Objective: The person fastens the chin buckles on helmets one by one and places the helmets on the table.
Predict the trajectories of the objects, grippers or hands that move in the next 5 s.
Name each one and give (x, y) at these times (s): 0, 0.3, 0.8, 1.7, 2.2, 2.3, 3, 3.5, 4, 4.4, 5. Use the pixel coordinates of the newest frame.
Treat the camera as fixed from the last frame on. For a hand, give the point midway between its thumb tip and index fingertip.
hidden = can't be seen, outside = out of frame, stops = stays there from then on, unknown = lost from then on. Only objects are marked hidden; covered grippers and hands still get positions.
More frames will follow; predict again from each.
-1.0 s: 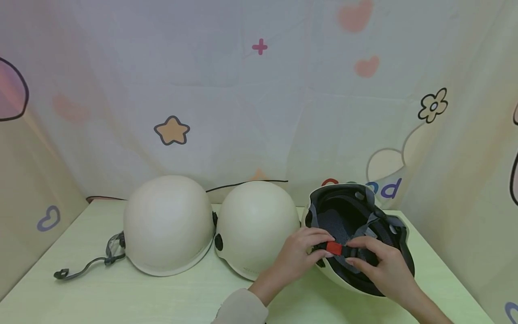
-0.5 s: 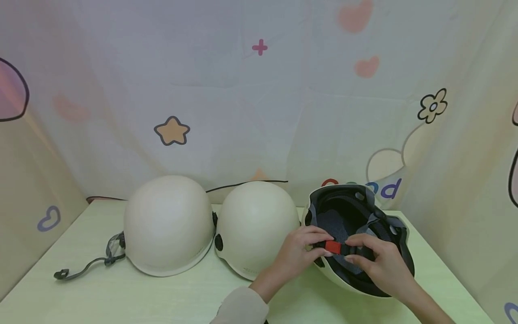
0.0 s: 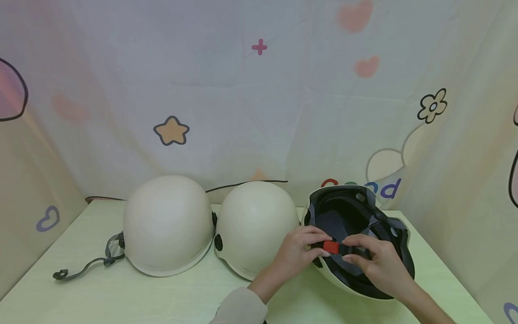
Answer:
left hand: (329, 242) (328, 243) (327, 241) (326, 240) (327, 239) (327, 238) (329, 236) (329, 235) (328, 234) (316, 232) (310, 247)
right hand: (341, 246) (340, 247) (342, 247) (344, 245) (343, 246) (343, 246) (340, 243) (338, 240) (340, 243) (343, 241) (331, 263)

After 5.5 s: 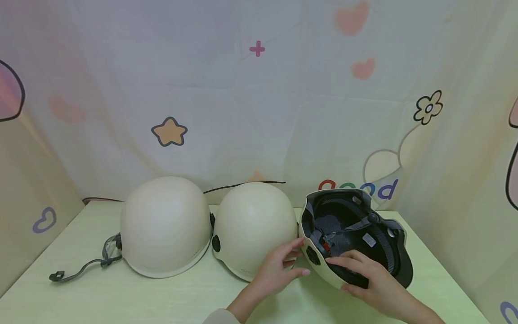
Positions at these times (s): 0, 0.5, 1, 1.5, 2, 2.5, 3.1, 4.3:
right hand: (331, 267) (337, 264) (339, 268) (344, 265) (354, 249) (378, 225) (385, 226) (388, 231)

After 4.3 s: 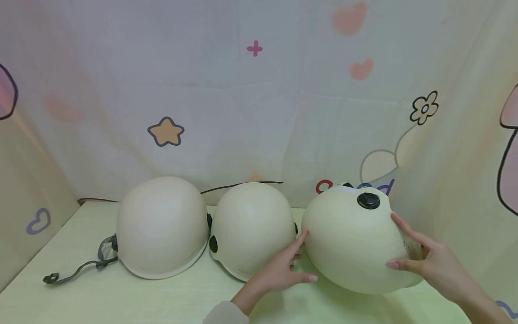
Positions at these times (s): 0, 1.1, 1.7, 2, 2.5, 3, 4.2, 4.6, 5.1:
white helmet with chin strap: (359, 238) (358, 235) (362, 240) (363, 240) (365, 239) (367, 240) (359, 240) (347, 237) (344, 237)
right hand: (385, 231) (388, 227) (402, 230) (400, 233) (400, 234) (399, 232) (392, 243) (378, 243) (375, 246)

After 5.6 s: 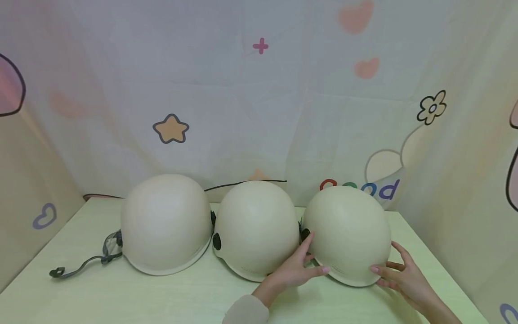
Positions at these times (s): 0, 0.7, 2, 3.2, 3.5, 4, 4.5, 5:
left hand: (319, 242) (317, 243) (249, 241) (227, 240) (227, 240) (228, 242) (228, 242) (225, 238)
right hand: (376, 247) (378, 248) (356, 240) (302, 249) (299, 244) (299, 242) (298, 241) (300, 234)

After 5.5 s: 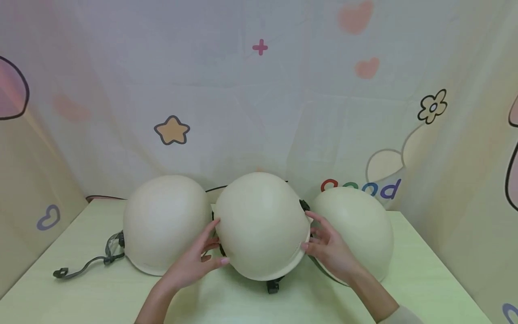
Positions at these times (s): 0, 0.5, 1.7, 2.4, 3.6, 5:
white helmet with chin strap: (262, 227) (263, 223) (256, 229) (257, 230) (250, 229) (262, 224)
left hand: (229, 232) (237, 230) (244, 217) (241, 220) (222, 211) (226, 212)
right hand: (303, 223) (302, 211) (277, 216) (279, 240) (303, 259) (306, 275)

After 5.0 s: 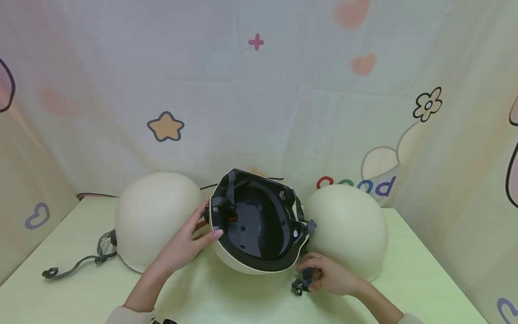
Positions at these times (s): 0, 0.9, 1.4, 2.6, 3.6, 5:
left hand: (221, 210) (218, 216) (218, 221) (227, 227) (227, 229) (237, 218)
right hand: (302, 273) (316, 257) (332, 220) (300, 225) (304, 249) (305, 243)

